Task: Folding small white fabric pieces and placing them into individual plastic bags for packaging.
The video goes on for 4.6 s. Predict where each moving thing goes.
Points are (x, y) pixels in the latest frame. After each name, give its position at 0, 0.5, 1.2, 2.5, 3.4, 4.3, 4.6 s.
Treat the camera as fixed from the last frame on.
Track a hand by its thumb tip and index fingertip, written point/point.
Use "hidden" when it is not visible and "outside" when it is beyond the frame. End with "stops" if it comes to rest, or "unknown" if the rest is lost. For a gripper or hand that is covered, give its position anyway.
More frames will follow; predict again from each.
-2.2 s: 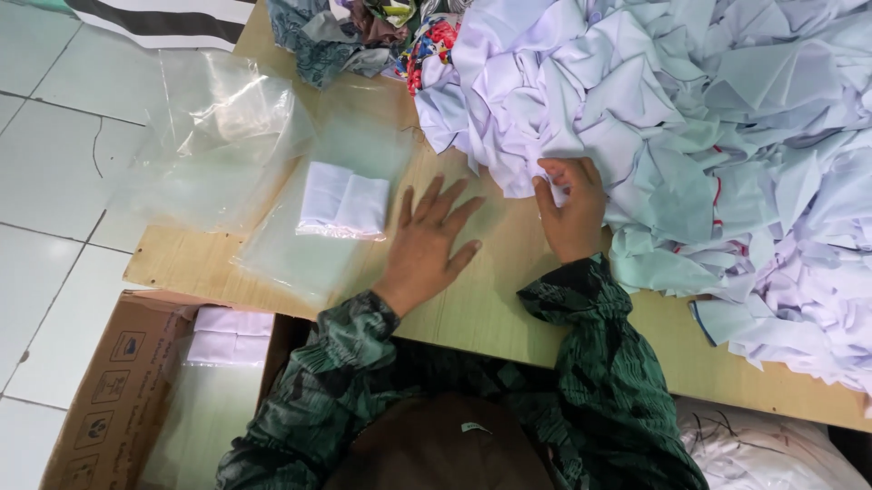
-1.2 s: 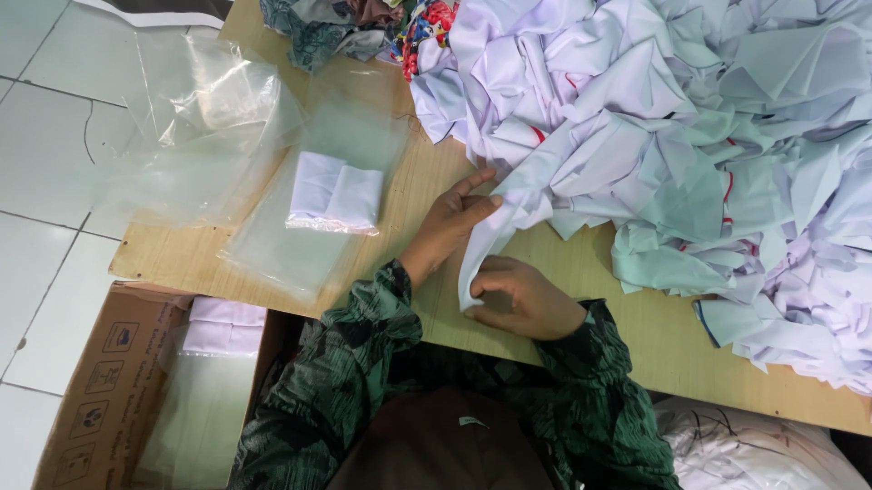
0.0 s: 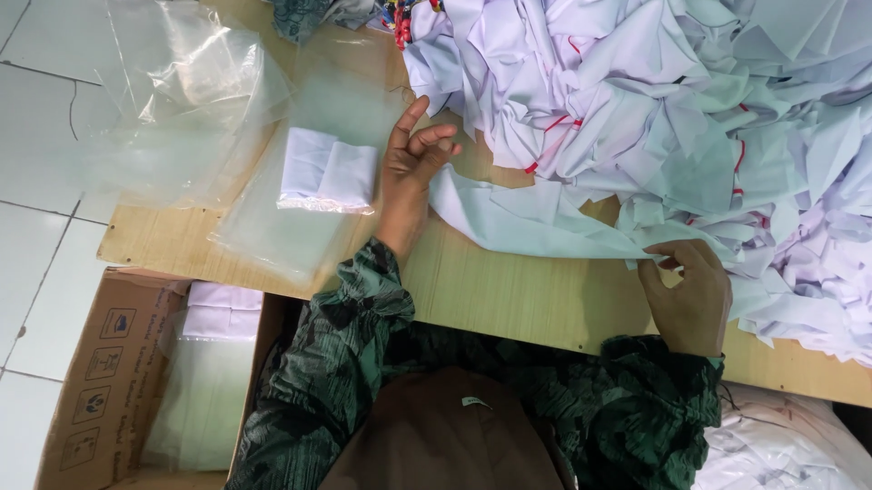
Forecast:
white fabric piece: (531, 222) (524, 217) (497, 253) (496, 271) (499, 270) (495, 272) (499, 245)
left hand: (444, 144)/(423, 102) (465, 247)/(470, 211) (434, 259)/(429, 230) (413, 255)/(409, 243) (428, 246)/(429, 220) (403, 304)/(403, 301) (414, 221)/(413, 223)
right hand: (645, 260)/(648, 257) (587, 264)/(595, 231) (572, 309)/(580, 278) (579, 317)/(576, 308) (597, 270)/(610, 257) (579, 316)/(582, 308) (596, 269)/(600, 274)

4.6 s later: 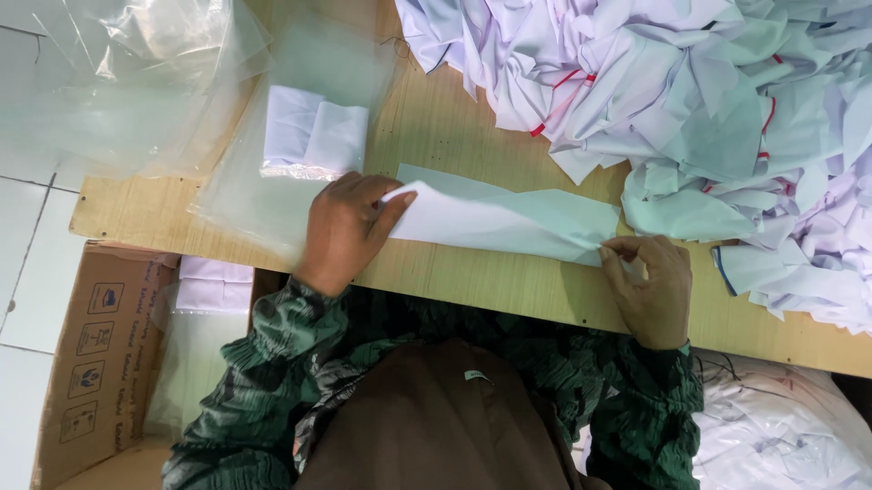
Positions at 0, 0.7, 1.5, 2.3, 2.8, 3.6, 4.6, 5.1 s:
white fabric piece: (501, 218) (508, 218) (510, 221) (516, 222) (453, 203) (443, 211) (475, 246) (472, 243)
left hand: (409, 192)/(407, 194) (414, 211)/(419, 169) (522, 308)/(523, 231) (526, 330)/(533, 244) (433, 227)/(411, 172) (390, 230)/(389, 186) (433, 198)/(457, 174) (444, 289)/(452, 274)
right hand: (605, 243)/(609, 248) (597, 253)/(611, 233) (593, 258)/(629, 241) (607, 242)/(633, 230) (455, 209)/(465, 183) (495, 261)/(487, 237) (457, 313)/(456, 297) (467, 307)/(459, 290)

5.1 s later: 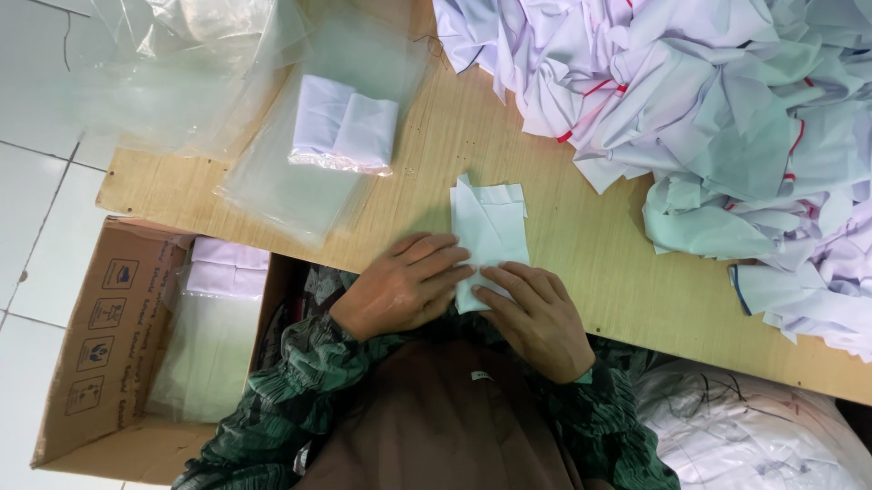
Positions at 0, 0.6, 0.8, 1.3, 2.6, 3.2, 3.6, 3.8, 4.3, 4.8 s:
white fabric piece: (490, 242) (481, 225) (481, 225) (479, 221) (487, 231) (490, 240) (506, 225) (515, 234) (507, 209) (512, 226)
left hand: (460, 286)/(469, 271) (465, 263)/(457, 228) (459, 252)/(455, 221) (475, 271)/(464, 247) (465, 237)/(456, 208) (472, 242)/(481, 228) (494, 258)/(473, 201) (491, 239)/(497, 220) (520, 228)/(506, 224) (525, 241)/(508, 235)
right hand: (480, 305)/(474, 288) (480, 250)/(476, 240) (476, 241)/(475, 234) (474, 236)/(485, 218) (481, 227)/(493, 210) (488, 244)/(489, 224) (507, 230)/(499, 225) (512, 241)/(507, 242) (559, 246)/(550, 207) (535, 241)/(535, 226)

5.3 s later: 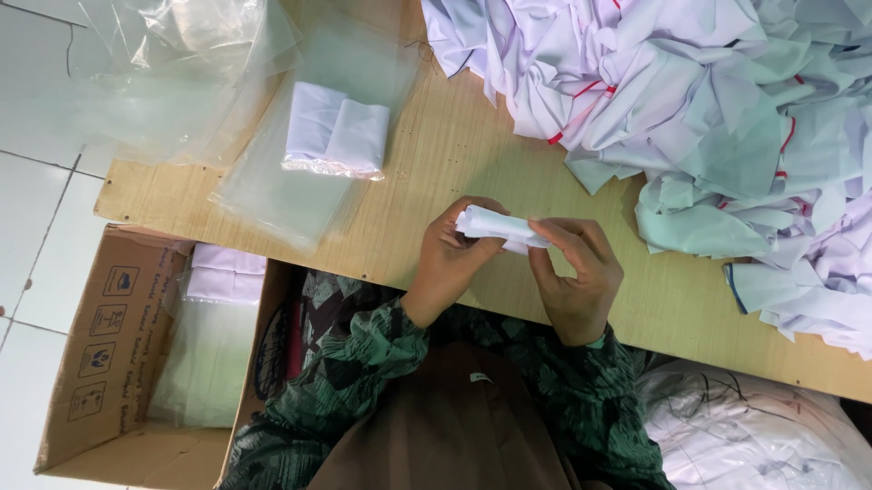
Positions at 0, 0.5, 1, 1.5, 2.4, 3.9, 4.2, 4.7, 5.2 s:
white fabric piece: (501, 229) (473, 223) (399, 170) (306, 125) (417, 141) (502, 191) (501, 199) (577, 235) (564, 272)
clear plastic bag with folded white fabric: (345, 99) (345, 99) (345, 99) (342, 106) (435, 198) (463, 183) stops
left hand: (511, 235)/(504, 218) (484, 221)/(480, 204) (371, 186)/(358, 149) (317, 158)/(286, 146) (359, 196)/(355, 149) (443, 214)/(447, 190) (521, 281)/(501, 244) (500, 238)/(501, 241) (520, 253)/(513, 252)
right hand: (530, 236)/(534, 216) (506, 239)/(502, 217) (434, 187)/(426, 157) (337, 137)/(324, 113) (437, 173)/(439, 136) (516, 220)/(526, 196) (519, 225)/(528, 202) (586, 270)/(610, 245) (586, 299)/(591, 272)

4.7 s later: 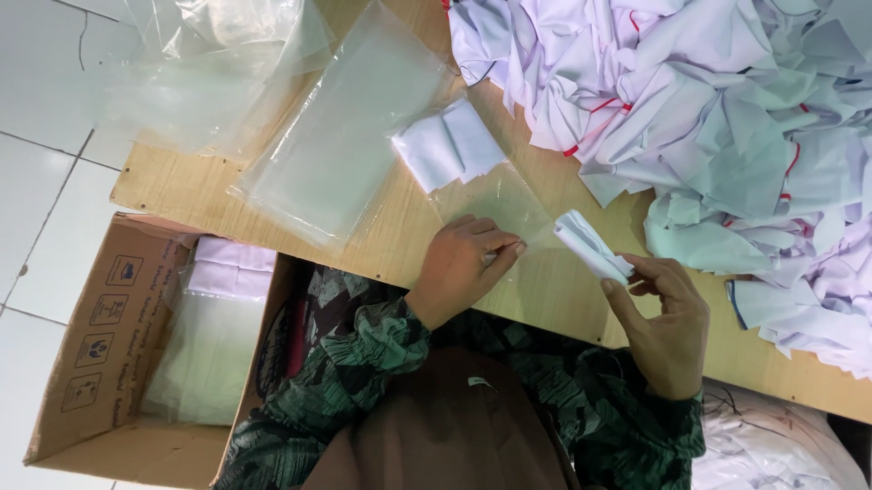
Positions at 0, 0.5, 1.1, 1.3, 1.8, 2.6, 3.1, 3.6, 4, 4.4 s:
white fabric piece: (593, 248) (578, 283) (572, 282) (563, 262) (528, 222) (520, 206) (506, 189) (500, 183) (515, 188) (520, 196)
clear plastic bag with folded white fabric: (477, 188) (479, 191) (481, 191) (482, 190) (480, 188) (477, 185) (474, 182) (476, 184) (495, 190) (495, 193)
left hand: (517, 246)/(518, 250) (536, 263)/(529, 261) (534, 254)/(534, 253) (532, 253)/(540, 250) (541, 262)/(546, 260) (531, 252)/(534, 245) (531, 249)/(536, 247) (533, 257)/(535, 250) (537, 285)/(536, 275) (471, 218)/(451, 176)
right hand: (601, 282)/(624, 259) (599, 310)/(605, 284) (594, 312)/(599, 286) (575, 288)/(592, 270) (543, 251)/(565, 252) (526, 268)/(533, 254) (515, 265)/(518, 227) (563, 262)/(546, 251) (541, 244)/(535, 213) (539, 251)/(537, 220)

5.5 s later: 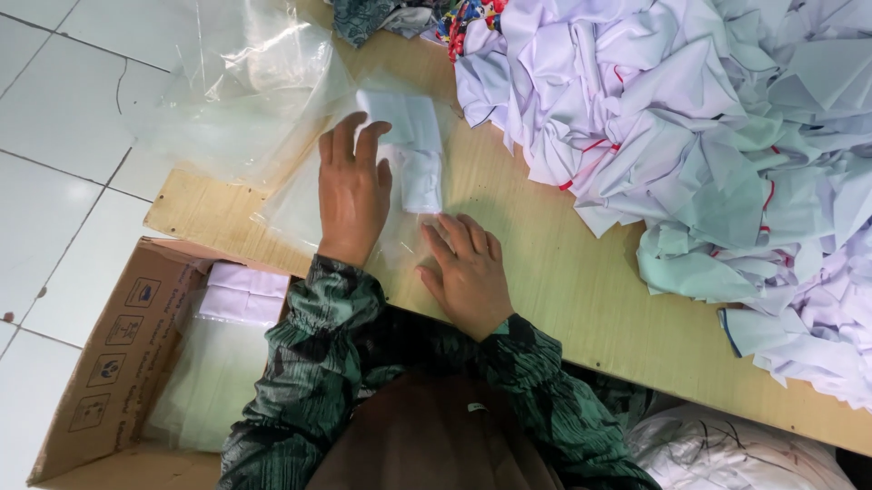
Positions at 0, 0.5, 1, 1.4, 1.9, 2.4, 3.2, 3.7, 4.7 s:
white fabric piece: hidden hidden hidden hidden (579, 85) (587, 137) (517, 157) (548, 201) (539, 277)
left hand: (377, 162)/(383, 127) (422, 228)/(439, 191) (492, 237)/(513, 190) (543, 201)/(564, 153) (552, 194)/(556, 155) (564, 178)/(549, 129) (493, 140)/(517, 122) (469, 169)/(508, 154) (517, 285)/(524, 262)
right hand: (420, 270)/(425, 229) (446, 276)/(442, 238) (531, 198)/(540, 154) (587, 156)/(576, 145) (571, 111)/(588, 76) (623, 124)/(630, 112) (543, 163)/(548, 153) (592, 222)/(594, 222) (632, 291)/(634, 293)

